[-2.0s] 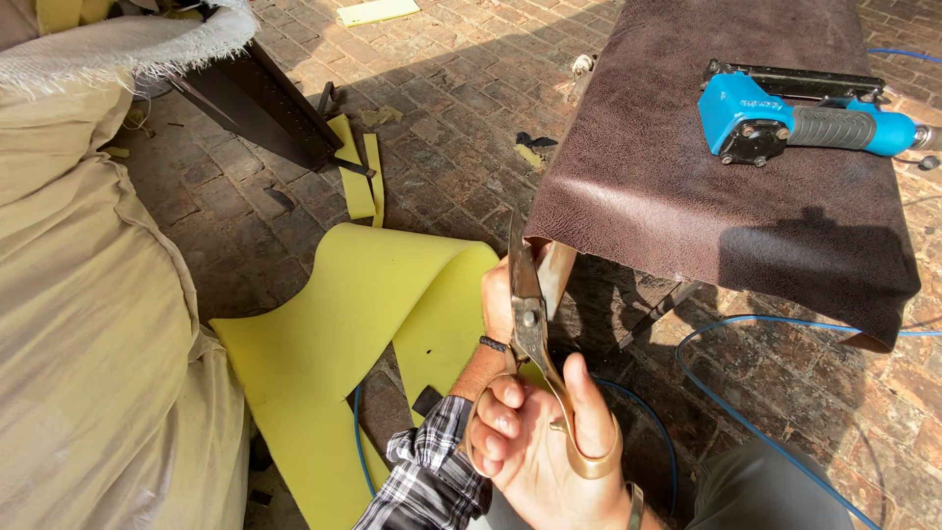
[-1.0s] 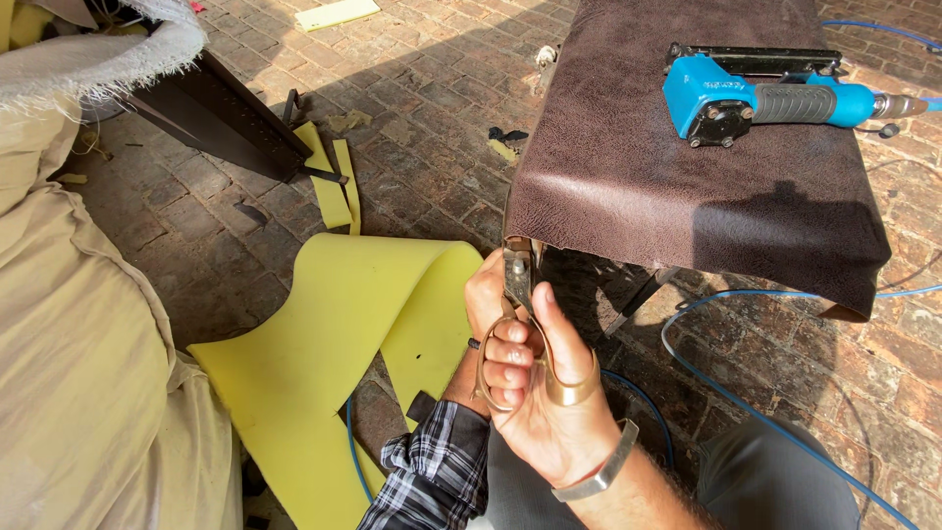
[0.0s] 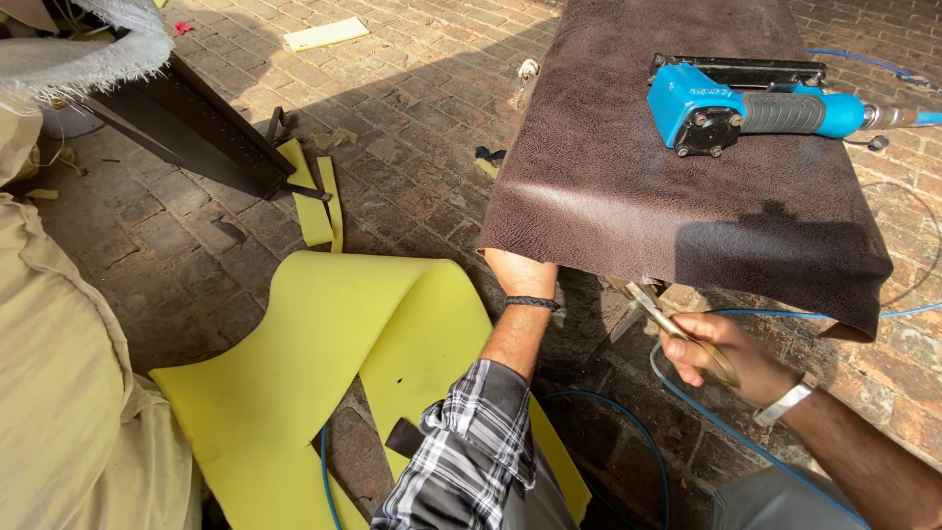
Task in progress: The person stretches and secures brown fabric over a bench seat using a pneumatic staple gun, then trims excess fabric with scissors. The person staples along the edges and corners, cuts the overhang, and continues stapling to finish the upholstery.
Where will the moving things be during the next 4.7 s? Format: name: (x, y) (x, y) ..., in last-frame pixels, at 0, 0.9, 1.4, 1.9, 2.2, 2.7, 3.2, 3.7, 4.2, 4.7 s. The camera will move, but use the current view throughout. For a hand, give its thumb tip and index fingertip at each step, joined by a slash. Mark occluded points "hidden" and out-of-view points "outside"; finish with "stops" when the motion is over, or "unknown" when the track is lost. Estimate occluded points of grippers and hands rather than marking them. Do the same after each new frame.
brass-handled scissors: (665, 321) (524, 315) (524, 316) (529, 332) (568, 363) (688, 433) (700, 433) (707, 433) (701, 432) (805, 403)
brown leather-like fabric: (684, 177) (676, 175) (666, 178) (677, 184) (672, 169) (705, 165) (718, 170) (784, 158) (802, 163) (753, 158)
left hand: (502, 218)/(516, 195) (491, 218)/(499, 202) (458, 220)/(478, 200) (520, 231)/(519, 224) (592, 268)/(562, 254) (830, 274)/(782, 268) (836, 304)/(805, 318) (750, 290)/(738, 298) (833, 284)/(827, 268) (847, 304)/(819, 293)
right hand: (665, 347)/(675, 361) (507, 333)/(517, 329) (508, 329)/(516, 331) (508, 343)/(514, 342) (553, 377)/(569, 390) (684, 486)/(689, 509) (688, 481)/(694, 504) (698, 489)/(701, 509) (695, 489)/(695, 505) (774, 460)/(781, 471)

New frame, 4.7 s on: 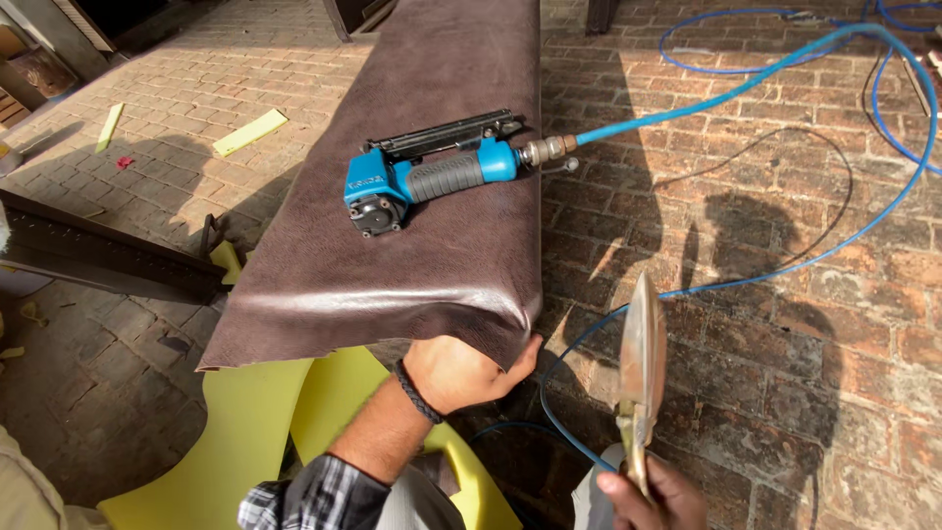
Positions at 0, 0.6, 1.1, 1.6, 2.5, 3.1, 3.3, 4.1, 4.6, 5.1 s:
brass-handled scissors: (636, 405) (398, 71) (432, 83) stops
brown leather-like fabric: (412, 243) (384, 235) (365, 229) (378, 220) (384, 185) (381, 146) (386, 144) (374, 218) (385, 235) (390, 238)
left hand: (539, 343)/(521, 336) (529, 331)/(508, 339) (468, 359)/(460, 357) (545, 259)/(548, 270) (520, 285)/(521, 293) (515, 309)/(512, 292) (501, 319)/(532, 289) (522, 309)/(554, 237) (537, 300)/(550, 262) (539, 289)/(546, 248)
right hand: (604, 473)/(616, 481) (402, 91)/(412, 99) (548, 276)/(536, 265) (515, 313)/(511, 307) (487, 296)/(479, 291) (503, 307)/(505, 314) (504, 297)/(510, 307) (520, 303)/(532, 302) (558, 285)/(561, 275) (420, 219)/(407, 137)

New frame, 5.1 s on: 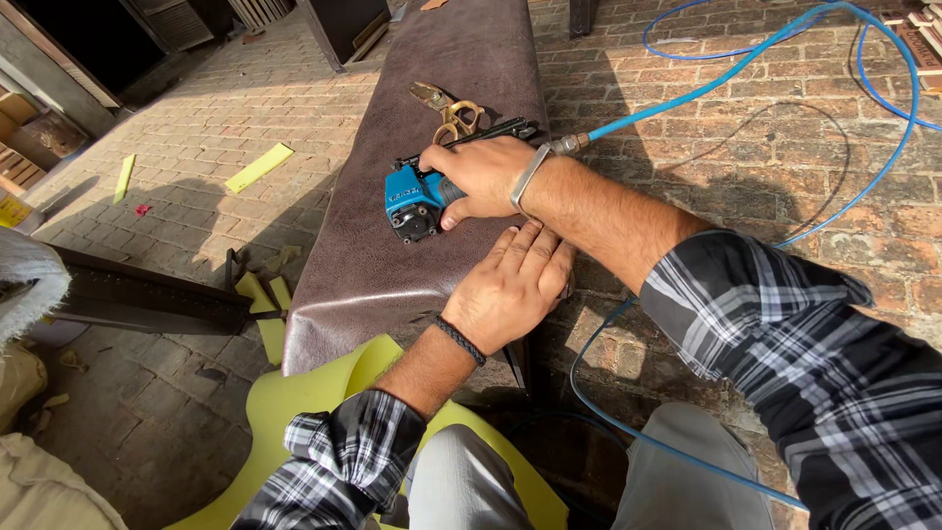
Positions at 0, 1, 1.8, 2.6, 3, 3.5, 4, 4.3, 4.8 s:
blue pneumatic staple gun: (449, 177) (520, 396) (522, 386) (669, 332) (468, 179) (471, 174) (433, 190) stops
brown leather-like fabric: (419, 250) (449, 206) (448, 204) (460, 224) (460, 224) (481, 230) stops
left hand: (560, 281)/(563, 244) (537, 270)/(551, 239) (528, 277)/(560, 237) (465, 293)/(481, 307) (448, 310)/(472, 304) (355, 327)/(366, 278) (366, 324)/(365, 291) (367, 323)/(362, 294) (359, 319)/(337, 303)
right hand: (446, 230)/(428, 159) (562, 382)/(535, 364) (554, 360)/(529, 350) (646, 378)/(669, 334) (451, 234)/(449, 163) (463, 233)/(445, 155) (375, 360)/(387, 344) (377, 337)/(382, 351) (382, 334)/(382, 330)

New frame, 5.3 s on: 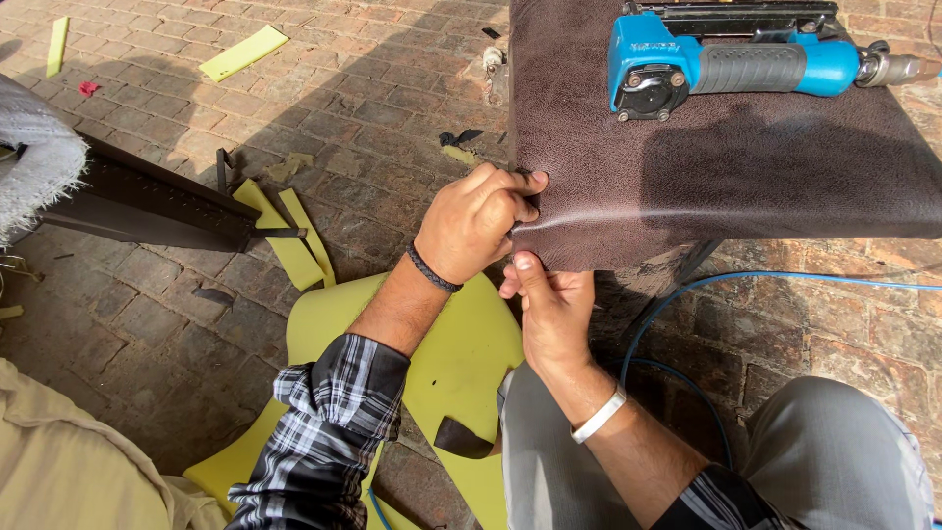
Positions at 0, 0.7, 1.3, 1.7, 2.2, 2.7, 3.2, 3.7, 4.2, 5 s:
blue pneumatic staple gun: (729, 59) (729, 59) (722, 59) (622, 407) (526, 343) (540, 343) (577, 379) (658, 374) (707, 358) (764, 298)
brown leather-like fabric: (699, 147) (691, 139) (671, 139) (687, 91) (712, 89) (716, 89) (723, 103) (767, 105) (788, 107) (782, 95)
left hand: (527, 225)/(522, 207) (532, 255)/(551, 184) (509, 218)/(557, 176) (515, 211)/(553, 169) (506, 204)/(557, 168) (508, 201)/(553, 172) (641, 172)/(654, 114) (687, 255)/(756, 150) (762, 177)/(762, 106) (703, 268)/(815, 169)
right hand: (522, 257)/(524, 251) (524, 241)/(519, 230) (665, 138)/(694, 22) (657, 443)/(616, 406) (549, 340)/(550, 354) (558, 325)/(537, 307) (602, 364)/(599, 392) (687, 377)/(695, 414) (728, 348)/(707, 347) (709, 279)/(740, 273)

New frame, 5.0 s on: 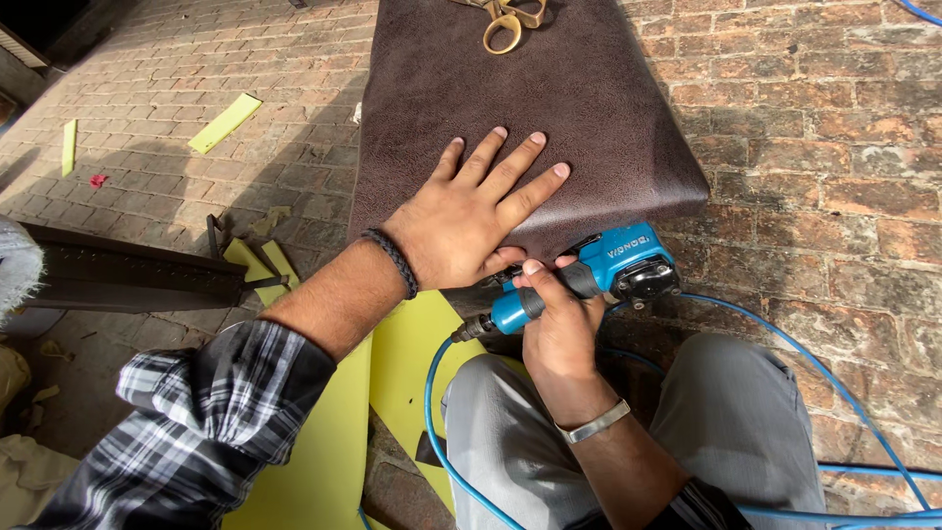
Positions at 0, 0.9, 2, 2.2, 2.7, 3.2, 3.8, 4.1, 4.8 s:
blue pneumatic staple gun: (586, 277) (531, 344) (431, 344) (446, 343) (589, 337) (505, 327) (476, 345) (604, 328) (681, 338)
brown leather-like fabric: (515, 118) (523, 118) (523, 129) (525, 128) (528, 116) (529, 105) (525, 112) (524, 111) (546, 107)
left hand: (514, 263)/(559, 170) (509, 215)/(549, 164) (397, 227)/(435, 167) (420, 211)/(428, 162) (567, 202)/(606, 136) (488, 186)/(552, 112) (460, 133)/(516, 89) (564, 218)/(571, 143) (638, 235)/(607, 143)
right hand: (535, 269)/(564, 259) (572, 323)/(571, 364) (462, 319)/(441, 324) (488, 324)/(458, 327) (628, 329)/(628, 364) (548, 298)/(538, 321) (516, 317)/(481, 321) (646, 321)/(610, 313) (716, 327)/(700, 334)

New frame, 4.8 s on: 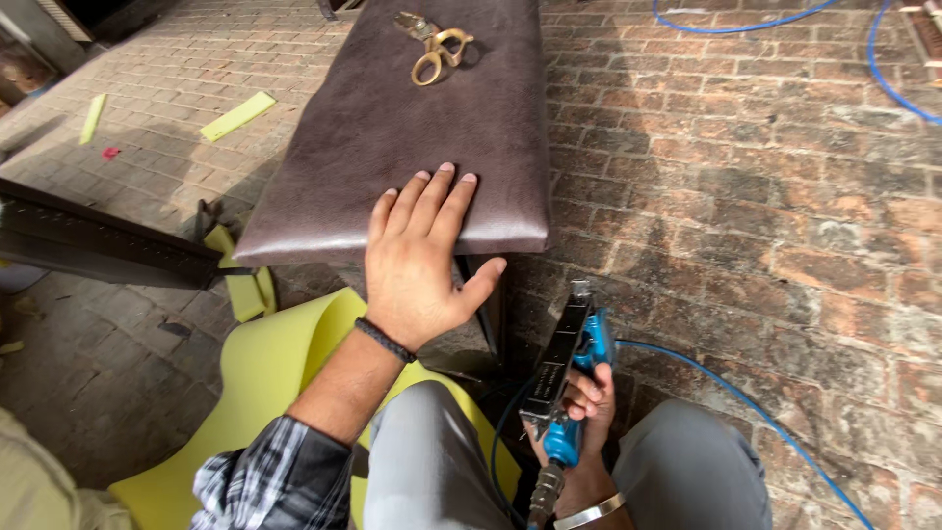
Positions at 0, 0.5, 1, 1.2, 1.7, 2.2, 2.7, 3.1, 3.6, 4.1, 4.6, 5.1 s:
blue pneumatic staple gun: (571, 371) (575, 365) (578, 358) (601, 349) (640, 343) (572, 384) (569, 395) (579, 394) (576, 390) (405, 366) (329, 338) (340, 337)
brown leather-like fabric: (412, 132) (412, 137) (410, 139) (410, 139) (410, 139) (434, 156) (409, 143) (409, 143) (436, 148) (409, 154) (384, 165) (382, 167)
left hand: (500, 260)/(470, 171) (548, 264)/(552, 228) (567, 200)/(569, 198) (563, 169)/(560, 169) (564, 164)/(564, 166) (358, 234)/(389, 176) (525, 223)/(537, 159) (503, 215)/(534, 171) (289, 248)/(309, 186) (282, 243)/(300, 189) (280, 241)/(301, 186) (291, 280)/(306, 189)
right hand: (607, 365)/(587, 369) (611, 360)/(583, 342) (614, 351)/(584, 332) (629, 350)/(599, 320) (635, 363)/(623, 312) (604, 386)/(571, 361) (605, 392)/(573, 368) (609, 392)/(582, 368) (607, 390)/(575, 369) (434, 354)/(441, 380) (347, 323)/(365, 351) (359, 313)/(372, 336)

